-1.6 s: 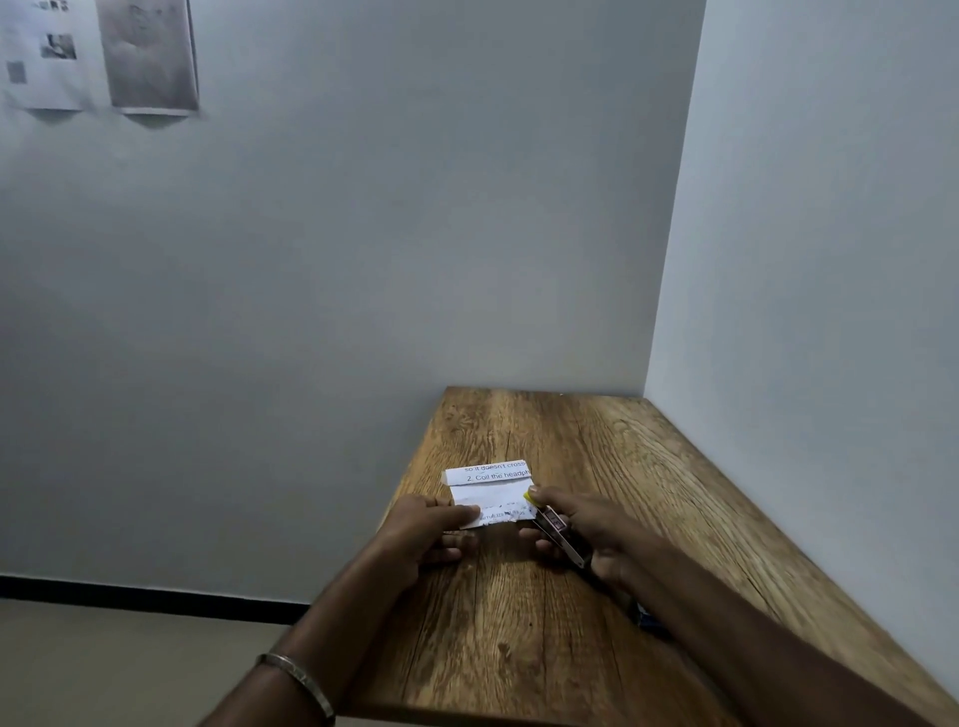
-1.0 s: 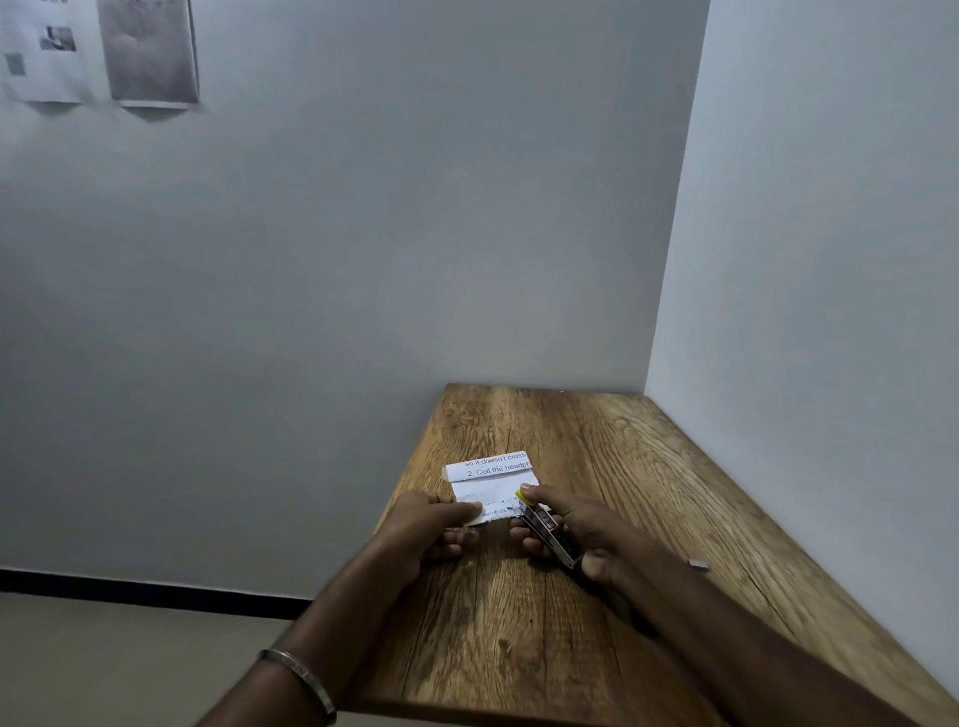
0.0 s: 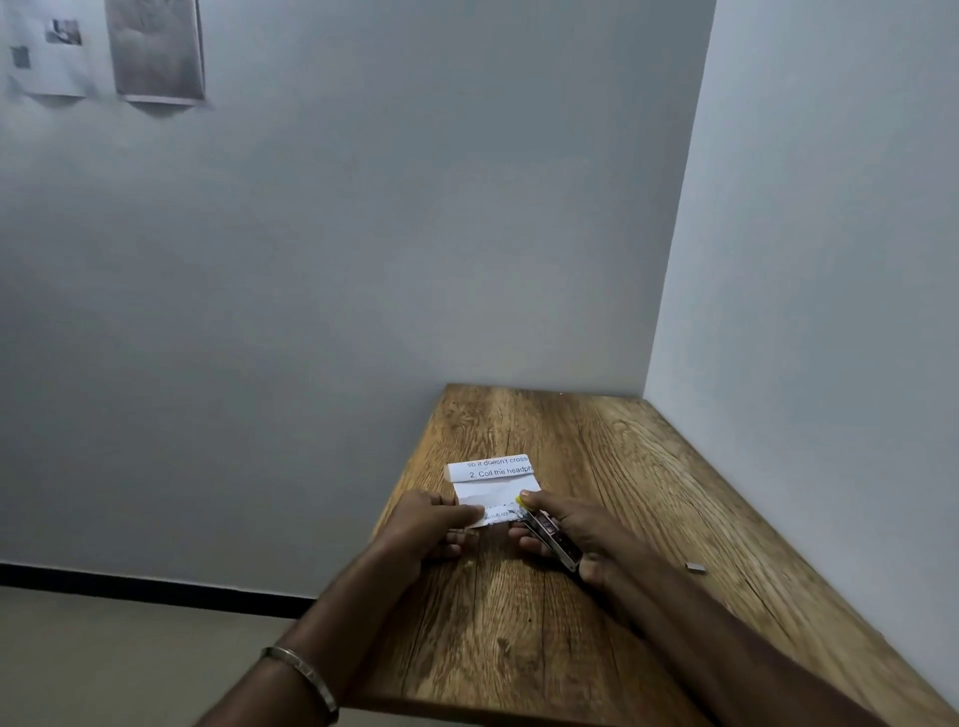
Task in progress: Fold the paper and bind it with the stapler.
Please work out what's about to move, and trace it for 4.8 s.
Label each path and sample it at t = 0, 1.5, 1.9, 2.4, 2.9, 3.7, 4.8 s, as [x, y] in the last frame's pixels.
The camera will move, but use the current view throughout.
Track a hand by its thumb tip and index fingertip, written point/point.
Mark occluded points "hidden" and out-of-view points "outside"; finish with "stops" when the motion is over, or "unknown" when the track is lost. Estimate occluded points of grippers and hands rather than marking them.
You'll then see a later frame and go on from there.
folded white paper: [493, 489] [491, 488] [494, 491] [495, 493] [497, 494] [485, 496] [474, 459]
yellow and silver stapler: [550, 535] [574, 525] [635, 538] [636, 558] stops
left hand: [484, 516]/[477, 520] [480, 511]/[474, 517] [479, 512]/[474, 517] [480, 513]/[475, 518] [480, 514]/[472, 519] [460, 508]/[440, 491] [458, 474]/[451, 473]
right hand: [515, 501]/[514, 517] [549, 492]/[538, 519] [604, 523]/[599, 518] [611, 563]/[608, 528] [604, 533]/[606, 500] [520, 512]/[530, 501] [491, 487]/[499, 475]

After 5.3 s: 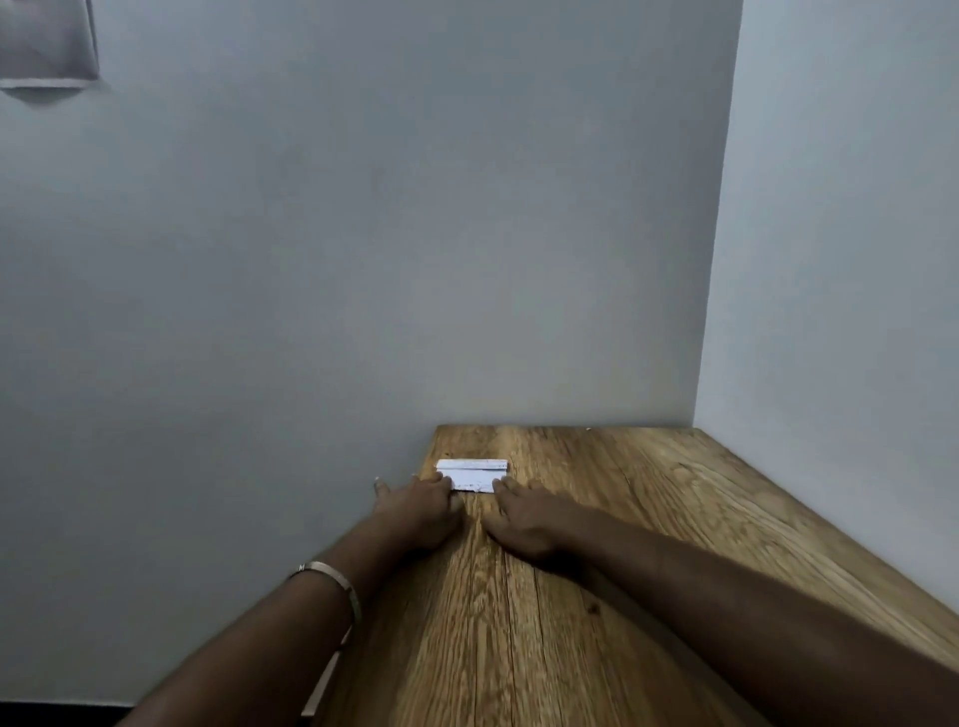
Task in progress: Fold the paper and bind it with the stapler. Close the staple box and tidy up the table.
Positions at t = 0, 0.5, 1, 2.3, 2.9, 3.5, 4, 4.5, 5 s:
left hand: [458, 492]/[448, 485] [463, 482]/[449, 456] [502, 557]/[475, 556] outside outside outside outside outside outside
right hand: [479, 510]/[497, 475] [472, 490]/[501, 453] [520, 563]/[532, 541] outside/[948, 670] outside outside outside outside outside

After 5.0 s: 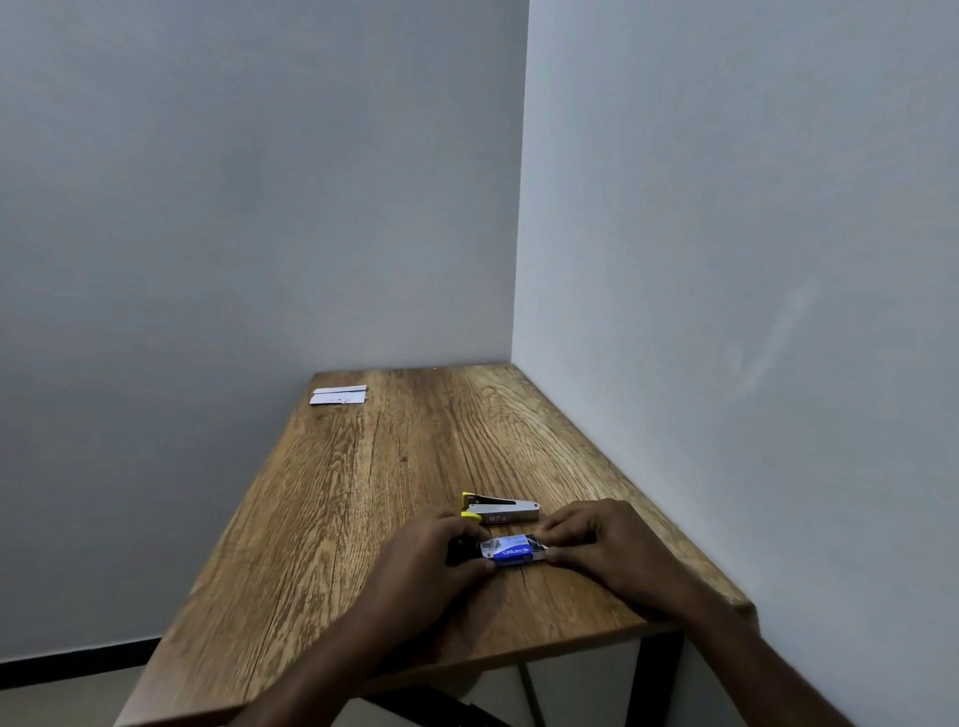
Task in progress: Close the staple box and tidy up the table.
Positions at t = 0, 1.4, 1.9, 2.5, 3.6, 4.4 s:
right hand: [545, 557]/[533, 534] [538, 537]/[526, 526] [543, 553]/[533, 525] [550, 557]/[536, 518] [534, 553]/[521, 519] [548, 553]/[534, 530]

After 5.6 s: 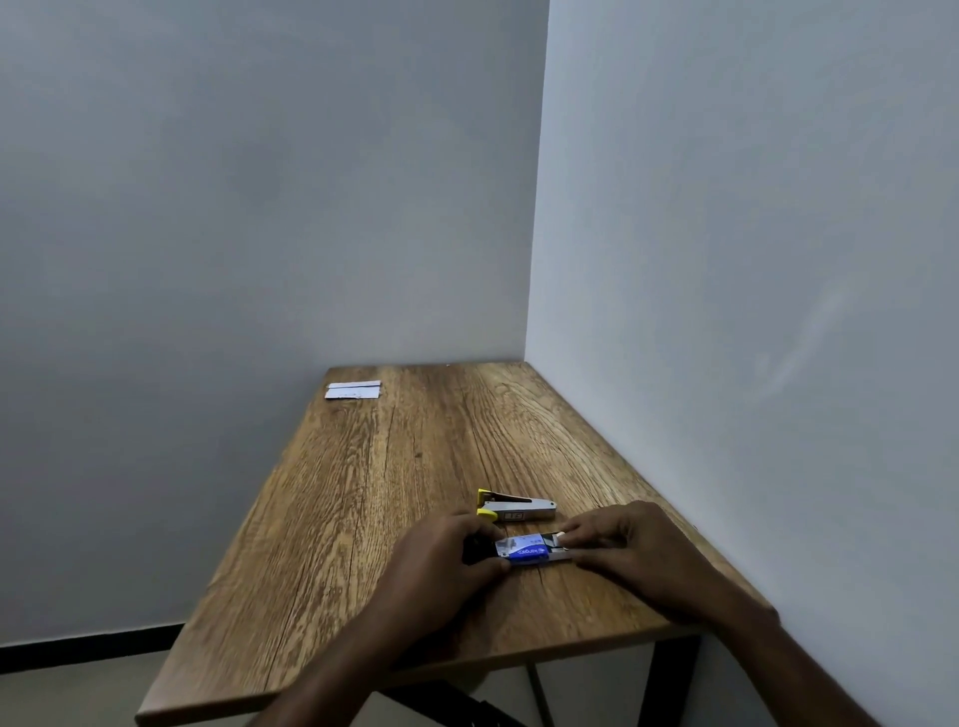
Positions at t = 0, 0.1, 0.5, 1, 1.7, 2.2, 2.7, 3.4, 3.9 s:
yellow and silver stapler: [515, 507] [515, 507] [515, 507] [515, 507] [515, 507] [515, 511] [501, 480] [469, 405] [465, 384]
blue staple box: [529, 549] [528, 548] [521, 550] [521, 550] [519, 488] [517, 496] [502, 468] [471, 400] [466, 378]
left hand: [509, 555]/[508, 526] [509, 555]/[508, 524] [508, 554]/[508, 524] [509, 555]/[509, 526] [506, 491]/[506, 468] [505, 506]/[506, 478] [490, 475]/[490, 454] [463, 404]/[462, 393] [458, 381]/[457, 375]
right hand: [571, 558]/[555, 533] [566, 555]/[553, 534] [553, 554]/[541, 534] [544, 564]/[530, 500] [534, 501]/[530, 468] [532, 510]/[529, 487] [515, 479]/[509, 462] [482, 408]/[478, 397] [476, 384]/[474, 374]

